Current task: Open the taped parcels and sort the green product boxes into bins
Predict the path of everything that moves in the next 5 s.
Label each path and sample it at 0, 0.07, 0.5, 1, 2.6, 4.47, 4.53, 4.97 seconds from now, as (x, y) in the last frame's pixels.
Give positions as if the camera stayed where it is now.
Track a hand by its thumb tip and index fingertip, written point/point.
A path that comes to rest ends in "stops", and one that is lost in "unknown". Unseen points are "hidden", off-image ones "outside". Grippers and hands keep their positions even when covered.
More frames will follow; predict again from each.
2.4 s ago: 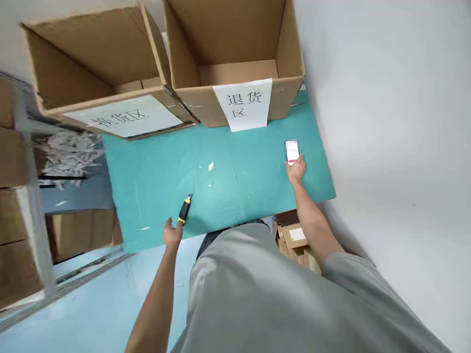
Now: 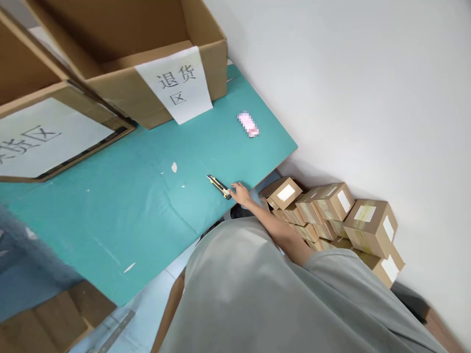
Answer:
small taped cardboard parcel: (385, 265) (385, 265) (385, 265) (385, 265) (470, 299) (144, 219) (132, 222) (136, 218)
large taped cardboard parcel with white labels: (370, 227) (370, 227) (370, 227) (370, 227) (370, 227) (103, 225) (96, 232) (114, 221)
right hand: (229, 190)/(230, 186) (235, 189)/(235, 185) (280, 191)/(275, 184) (319, 270)/(307, 250) (448, 312)/(438, 299) (181, 214)/(167, 221) (170, 215)/(157, 222) (190, 199)/(189, 196)

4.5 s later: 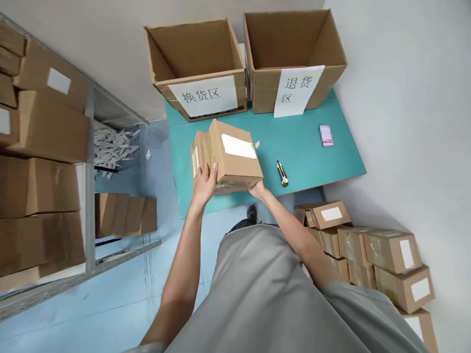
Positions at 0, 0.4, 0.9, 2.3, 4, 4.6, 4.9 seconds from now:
small taped cardboard parcel: (235, 155) (238, 152) (252, 160) hidden (258, 154) stops
large taped cardboard parcel with white labels: (200, 159) (207, 159) (221, 157) (233, 165) stops
medium taped cardboard parcel with white labels: (393, 251) (393, 251) (393, 251) (397, 249) hidden (211, 158) (211, 159)
narrow taped cardboard parcel with white labels: (407, 287) (407, 287) (407, 287) (425, 292) (345, 172) (258, 155) (261, 154)
left hand: (215, 163)/(209, 161) (236, 172)/(223, 165) (244, 180)/(240, 168) (393, 249)/(383, 235) unknown
right hand: (250, 167)/(238, 169) (265, 164)/(260, 165) (264, 167)/(261, 170) (408, 293)/(403, 293) (348, 202)/(347, 194) (270, 172)/(271, 167) (275, 174)/(272, 166)

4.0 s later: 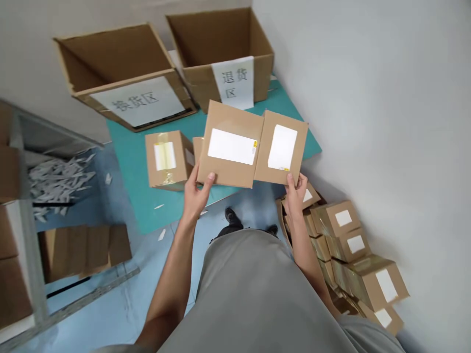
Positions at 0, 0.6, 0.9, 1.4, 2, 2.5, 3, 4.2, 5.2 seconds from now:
small taped cardboard parcel: (198, 149) (198, 149) (198, 149) (198, 149) (202, 156) (206, 160) (208, 160) (193, 109) (197, 110)
large taped cardboard parcel with white labels: (169, 160) (169, 160) (169, 160) (169, 160) (169, 160) (169, 160) (169, 160) (169, 121) (165, 117)
medium taped cardboard parcel with white labels: hidden (145, 161) (145, 161) (152, 158) (141, 163) (107, 174) (138, 175) (135, 128) (135, 129)
narrow taped cardboard parcel with white labels: (281, 149) (198, 149) (200, 148) (247, 139) (246, 147) stops
right hand: (290, 176)/(293, 171) (213, 164)/(220, 161) (217, 165)/(220, 159) (250, 157)/(263, 144) (204, 159)/(215, 152) (210, 166)/(225, 153) (209, 164)/(225, 159) (211, 113)/(222, 109) (208, 71)/(209, 65)

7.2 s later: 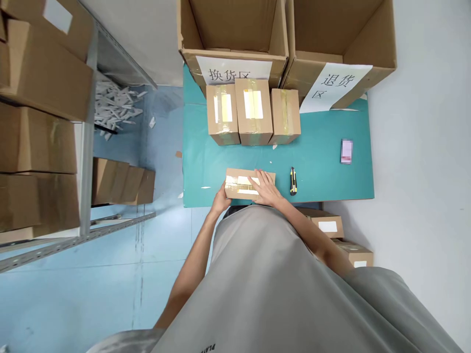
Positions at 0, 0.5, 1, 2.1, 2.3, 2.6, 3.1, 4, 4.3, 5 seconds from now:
narrow taped cardboard parcel with white labels: (249, 184) (250, 183) (253, 181) (252, 178) (249, 176) (249, 177) (250, 176) (249, 172) (248, 177) (273, 177)
left hand: (233, 198)/(229, 178) (232, 198)/(233, 185) (234, 184)/(234, 183) (227, 180)/(228, 181) (226, 177)/(226, 179) (227, 189)/(226, 182) (230, 185)/(229, 183) (230, 189)/(229, 186) (226, 176)/(225, 178) (293, 196)/(289, 181)
right hand: (254, 201)/(248, 176) (263, 196)/(267, 185) (273, 178)/(270, 181) (273, 174)/(272, 177) (270, 171)/(270, 174) (273, 180)/(272, 178) (273, 179)/(271, 180) (268, 183)/(271, 188) (269, 173)/(271, 180) (293, 173)/(291, 183)

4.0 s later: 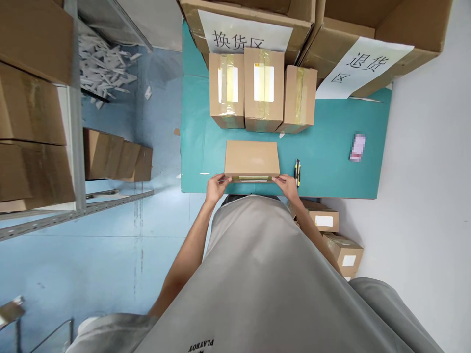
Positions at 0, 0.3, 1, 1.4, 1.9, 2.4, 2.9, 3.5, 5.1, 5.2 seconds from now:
black and yellow utility knife: (297, 173) (297, 173) (297, 173) (297, 173) (297, 173) (297, 173) (297, 173) (293, 159) (344, 102) (343, 112)
small taped cardboard parcel: (300, 98) (300, 98) (300, 98) (300, 98) (300, 98) (300, 98) (300, 98) (300, 98) (323, 96) (322, 98)
large taped cardboard parcel with white labels: (263, 88) (263, 88) (263, 88) (263, 88) (263, 88) (263, 88) (263, 88) (263, 88) (290, 87) (289, 88)
medium taped cardboard parcel with white labels: (227, 89) (227, 89) (227, 89) (227, 89) (227, 89) (227, 89) (227, 89) (227, 89) (254, 87) (253, 89)
narrow taped cardboard parcel with white labels: (252, 162) (251, 167) (277, 170) (265, 169) (236, 170) (231, 171) (253, 166) stops
left hand: (231, 178)/(230, 174) (227, 165)/(226, 166) (296, 193)/(294, 177) (267, 176)/(256, 171) (210, 169)/(212, 173) (207, 170)/(204, 170) (235, 166)/(227, 162) (239, 173)/(234, 162) (248, 115)/(237, 104) (241, 126)/(228, 113)
right hand: (272, 176)/(273, 181) (273, 166)/(274, 173) (299, 167)/(295, 177) (291, 168)/(291, 172) (247, 169)/(249, 172) (223, 176)/(224, 175) (287, 163)/(288, 164) (299, 160)/(300, 159) (339, 110)/(337, 117) (340, 118)/(336, 123)

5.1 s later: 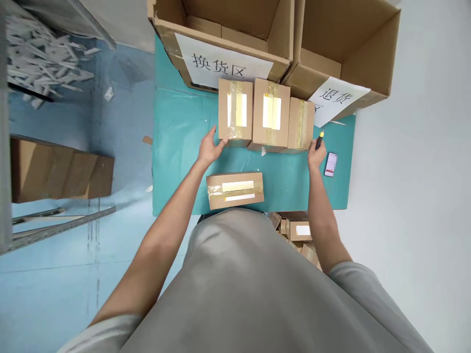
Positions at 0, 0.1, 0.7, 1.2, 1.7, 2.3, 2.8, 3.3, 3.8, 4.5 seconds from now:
black and yellow utility knife: (319, 140) (318, 151) (202, 211) (122, 257) (119, 268) (248, 231) (269, 215) (259, 211) (262, 223) (209, 241)
narrow taped cardboard parcel with white labels: (235, 189) (235, 189) (234, 190) (235, 188) (235, 188) (234, 189) (227, 192) (215, 195) (246, 188) (247, 189)
left hand: (230, 140)/(218, 127) (223, 151)/(209, 136) (214, 199)/(212, 185) (214, 200)/(212, 183) (215, 199)/(213, 182) (213, 197)/(210, 182) (204, 194)/(201, 181) (187, 189)/(181, 180) unknown
right hand: (315, 137)/(312, 141) (315, 145)/(312, 147) (256, 178)/(257, 176) (225, 197)/(220, 187) (221, 197)/(217, 190) (275, 191)/(268, 188) (264, 196)/(262, 191) (246, 191)/(249, 191) (263, 181)/(266, 180) (236, 212)/(237, 196)

